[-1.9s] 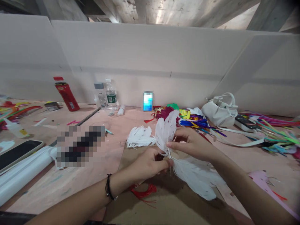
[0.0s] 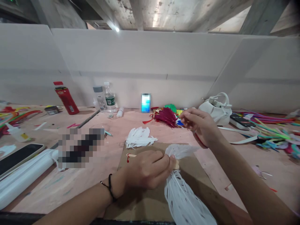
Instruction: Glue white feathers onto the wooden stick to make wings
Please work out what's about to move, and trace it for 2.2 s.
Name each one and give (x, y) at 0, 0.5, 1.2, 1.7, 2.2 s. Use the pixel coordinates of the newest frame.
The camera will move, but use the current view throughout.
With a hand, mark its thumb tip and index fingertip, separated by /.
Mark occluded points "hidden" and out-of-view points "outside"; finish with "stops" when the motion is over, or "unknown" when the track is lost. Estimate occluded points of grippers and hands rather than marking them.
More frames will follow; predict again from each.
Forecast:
wooden stick with white feather wings and red tassel: (174, 164) (165, 153) (161, 157) stops
single white feather: (180, 119) (161, 133) (177, 131) (155, 158) (154, 157)
left hand: (168, 169)/(178, 167) (169, 149)/(164, 163) (162, 151)/(151, 132) (156, 139)/(155, 142) (159, 142)/(157, 145)
right hand: (184, 113)/(181, 118) (163, 137)/(163, 140) (163, 133)/(165, 134) (159, 146)/(154, 150) (161, 135)/(162, 137)

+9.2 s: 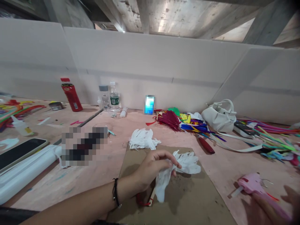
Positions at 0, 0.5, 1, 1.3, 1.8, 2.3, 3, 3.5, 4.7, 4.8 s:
single white feather: (163, 182) (187, 182) (192, 120) (186, 127) (181, 135) (178, 137) (179, 136) (177, 135) stops
left hand: (173, 166)/(179, 166) (170, 168)/(185, 152) (160, 168)/(160, 166) (162, 163)/(162, 162) (171, 165)/(168, 161) (172, 167)/(169, 162) (174, 163)/(171, 165) (174, 161)/(171, 164) (169, 163)/(171, 161) (169, 163)/(171, 162)

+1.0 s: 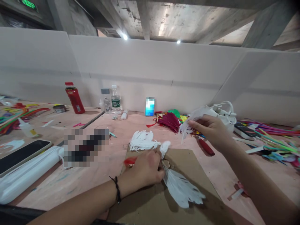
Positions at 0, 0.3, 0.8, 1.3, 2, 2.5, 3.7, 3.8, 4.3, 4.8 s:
wooden stick with white feather wings and red tassel: (164, 164) (166, 162) (169, 163) (170, 164) (171, 164) (171, 162) (168, 162) stops
single white feather: (190, 121) (185, 128) (180, 136) (178, 139) (178, 138) (177, 137) stops
left hand: (160, 169)/(160, 167) (162, 165)/(162, 163) (171, 167)/(167, 163) (172, 168)/(169, 164) (174, 164)/(170, 166) (174, 162)/(171, 165) (169, 164)/(170, 162) (169, 164)/(170, 163) (168, 164)/(172, 162) (168, 164)/(174, 163)
right hand: (188, 122)/(189, 126) (184, 131)/(184, 132) (177, 139)/(178, 139) (174, 141)/(176, 143) (172, 143)/(173, 142) (172, 154)/(170, 155) (170, 157)/(167, 156) (170, 157)/(166, 156) (170, 157)/(165, 156) (170, 159)/(166, 158)

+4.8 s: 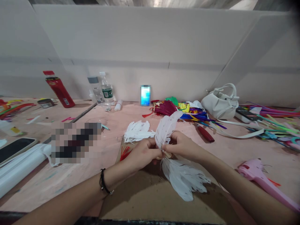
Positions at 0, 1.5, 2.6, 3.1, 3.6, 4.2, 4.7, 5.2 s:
left hand: (163, 156)/(169, 154) (162, 154)/(167, 153) (162, 157)/(168, 158) (165, 158)/(166, 159) (162, 153)/(165, 154) (161, 154)/(162, 155) (162, 156)/(165, 157) (162, 157)/(163, 159)
right hand: (165, 150)/(162, 149) (166, 148)/(162, 148) (159, 148)/(159, 145) (165, 140)/(168, 140) (165, 136)/(161, 129) (168, 125)/(172, 125) (158, 147)/(161, 153) (164, 133)/(177, 145)

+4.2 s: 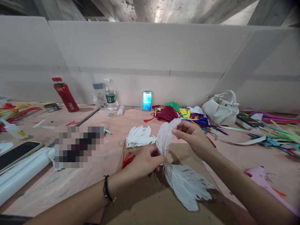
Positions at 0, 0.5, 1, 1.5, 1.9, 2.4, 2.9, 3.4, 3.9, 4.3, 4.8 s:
wooden stick with white feather wings and red tassel: (165, 159) (167, 160) (167, 161) (166, 160) (167, 161) (166, 162) (162, 149) (160, 147) (159, 141) (162, 141) (165, 143)
left hand: (164, 159)/(164, 161) (164, 162)/(168, 163) (164, 163)/(165, 165) (164, 161)/(164, 164) (165, 163)/(169, 164) (167, 161)/(168, 164) (161, 148)/(160, 151) (158, 149)/(158, 148) (161, 144)/(160, 143) (166, 146)/(163, 142) (169, 149)/(166, 148)
right hand: (170, 131)/(174, 131) (160, 153)/(163, 159) (166, 139)/(180, 151) (178, 124)/(188, 137) (163, 147)/(161, 146) (176, 129)/(181, 136) (186, 120)/(189, 130) (183, 121)/(187, 130) (170, 156)/(166, 146) (164, 141)/(162, 135) (163, 143)/(163, 144)

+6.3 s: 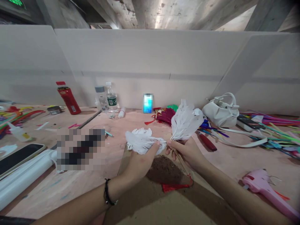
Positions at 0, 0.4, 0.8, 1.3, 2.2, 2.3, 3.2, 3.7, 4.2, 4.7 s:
wooden stick with white feather wings and red tassel: (169, 142) (169, 144) (170, 143) (174, 138) (170, 138) (169, 138) (163, 139) (166, 143) (164, 139) (160, 136)
right hand: (165, 141)/(168, 146) (167, 144)/(173, 152) (168, 142)/(173, 152) (172, 139)/(175, 144) (168, 135)/(166, 138) (167, 136)/(165, 139) (170, 136)/(170, 135) (167, 138)/(170, 140) (170, 135)/(170, 136) (172, 132)/(172, 134)

